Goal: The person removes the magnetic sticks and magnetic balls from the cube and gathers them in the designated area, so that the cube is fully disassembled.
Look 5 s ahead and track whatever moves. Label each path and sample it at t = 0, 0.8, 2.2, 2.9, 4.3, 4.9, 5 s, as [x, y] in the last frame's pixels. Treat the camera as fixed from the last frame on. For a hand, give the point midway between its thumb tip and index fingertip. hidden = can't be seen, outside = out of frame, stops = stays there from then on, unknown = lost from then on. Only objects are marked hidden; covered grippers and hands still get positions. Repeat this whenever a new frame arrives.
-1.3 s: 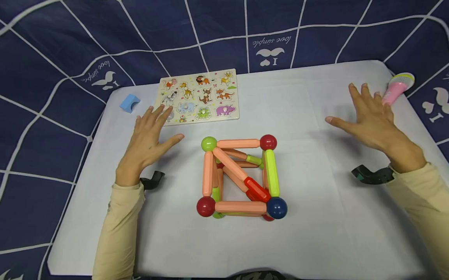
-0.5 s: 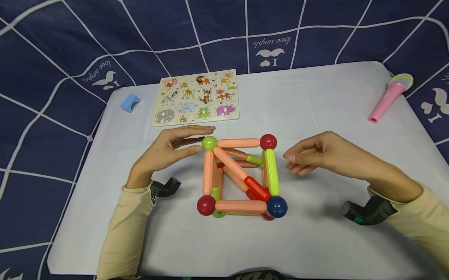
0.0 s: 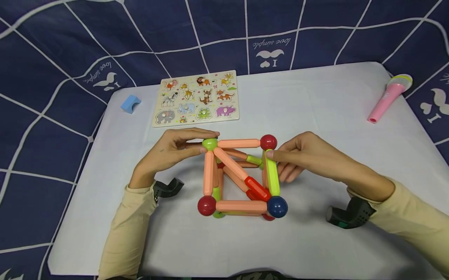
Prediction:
long lime green magnetic stick: [272, 173] [274, 174] [272, 169] [303, 131] [293, 129] stops
right hand: [268, 162] [267, 164] [268, 184] [313, 135] [274, 174] [268, 213] [266, 213]

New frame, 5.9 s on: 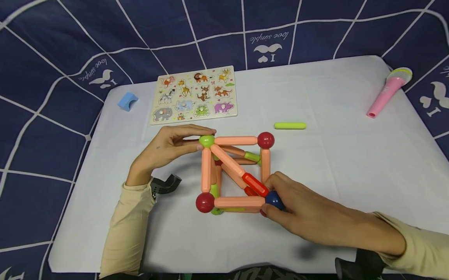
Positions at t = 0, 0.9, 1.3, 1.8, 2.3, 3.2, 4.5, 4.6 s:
blue magnetic ball: [274, 201] [273, 201] [272, 200] [272, 198] [271, 200] [289, 147] [282, 113] [282, 113]
right hand: [259, 207] [254, 206] [253, 207] [256, 206] [254, 202] [277, 148] [280, 135] [282, 167]

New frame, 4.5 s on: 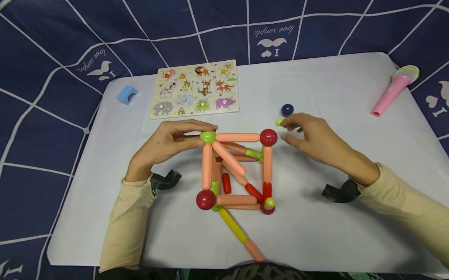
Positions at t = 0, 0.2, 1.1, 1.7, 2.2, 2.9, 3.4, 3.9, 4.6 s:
long yellow magnetic stick: [270, 203] [270, 203] [270, 210] [301, 156] [293, 131] stops
long peach magnetic stick: [229, 158] [229, 158] [229, 158] [229, 158] [229, 158] [229, 158] [225, 154] [228, 157] [298, 159]
right hand: [283, 133] [285, 166] [266, 217] [304, 162] [304, 132] [279, 121] [225, 160] [221, 165] [299, 161]

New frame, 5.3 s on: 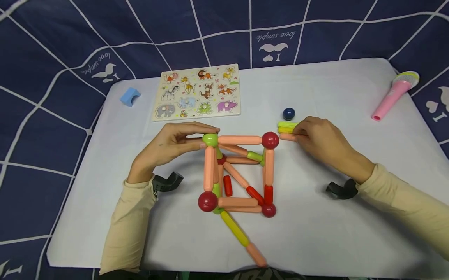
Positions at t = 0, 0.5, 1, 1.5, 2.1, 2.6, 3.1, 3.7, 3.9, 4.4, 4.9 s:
magnetic stick-and-ball cube: [239, 173] [239, 172] [239, 172] [240, 172] [240, 172] [240, 172] [239, 172] [231, 162] [227, 162] [219, 169] [222, 168]
long peach magnetic stick: [238, 202] [236, 200] [233, 200] [263, 181] [291, 147] [288, 144] [299, 145] stops
dark red magnetic ball: [208, 201] [208, 201] [208, 201] [208, 201] [208, 201] [208, 201] [208, 199] [227, 195] [234, 194] [250, 189] [253, 188]
long peach magnetic stick: [209, 169] [209, 169] [209, 169] [209, 169] [209, 169] [209, 169] [210, 167] [209, 170] [208, 176] [217, 192] [221, 191]
short peach magnetic stick: [256, 255] [256, 255] [256, 255] [256, 255] [256, 255] [256, 255] [254, 252] [287, 214] [293, 197] hidden hidden
long yellow magnetic stick: [235, 229] [235, 229] [235, 229] [235, 229] [235, 229] [235, 229] [234, 226] [258, 208] [264, 199] [270, 181] [276, 170]
left hand: [206, 140] [207, 139] [207, 139] [207, 140] [207, 140] [207, 139] [209, 156] [201, 164] [197, 171] [201, 198] [192, 171]
right hand: [296, 133] [231, 195] [215, 205] [251, 185] [285, 147] [289, 150] [270, 216] [275, 177] [272, 166] [257, 153] [257, 171]

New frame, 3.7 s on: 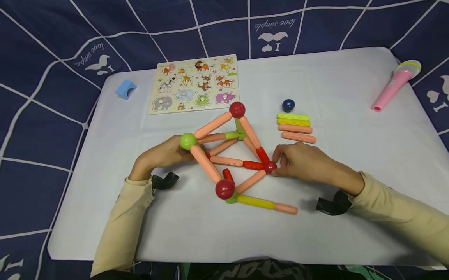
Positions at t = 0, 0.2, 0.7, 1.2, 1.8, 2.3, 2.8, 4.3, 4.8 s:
magnetic stick-and-ball cube: [229, 156] [225, 156] [217, 163] [219, 162] [217, 161] stops
dark red magnetic ball: [224, 189] [232, 188] [248, 183] [251, 182] [250, 182] [251, 183] [258, 180] [299, 109] [299, 109]
long peach magnetic stick: [206, 164] [206, 170] [214, 186] [218, 185] [234, 184] [235, 185] [234, 186] [215, 187] [209, 184]
short peach magnetic stick: [286, 208] [292, 191] hidden hidden [284, 154] stops
long yellow magnetic stick: [256, 202] [263, 193] [269, 175] [261, 176] stops
left hand: [199, 158] [194, 165] [198, 192] [188, 165] [238, 188] [239, 189] [238, 192] [184, 201] [183, 200]
right hand: [274, 170] [271, 160] [256, 146] [255, 164] [241, 189] [243, 188] [251, 185] [207, 186] [206, 186]

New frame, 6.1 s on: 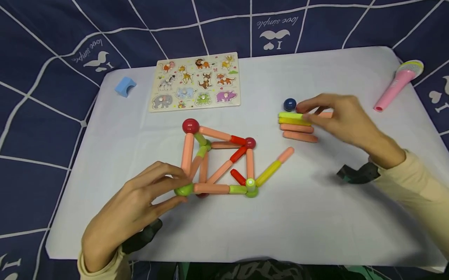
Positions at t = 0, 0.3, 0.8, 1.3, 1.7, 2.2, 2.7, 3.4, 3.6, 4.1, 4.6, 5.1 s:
long lime green magnetic stick: [250, 185] [250, 184] [252, 185] [268, 164] [334, 122] [329, 122] stops
short peach magnetic stick: [286, 155] [286, 155] [286, 155] [286, 155] [286, 155] [286, 155] [286, 155] [285, 156] [287, 156] [325, 145] [324, 131] [332, 131]
long yellow magnetic stick: [268, 173] [268, 173] [268, 173] [268, 173] [268, 173] [268, 173] [268, 173] [268, 173] [268, 173] [268, 173] [268, 173] [264, 182]
right hand: [291, 126] [251, 188] [249, 194] [271, 174] [341, 127] [340, 122] [267, 179] [279, 166] [283, 166] [321, 146] [312, 136] [258, 188]

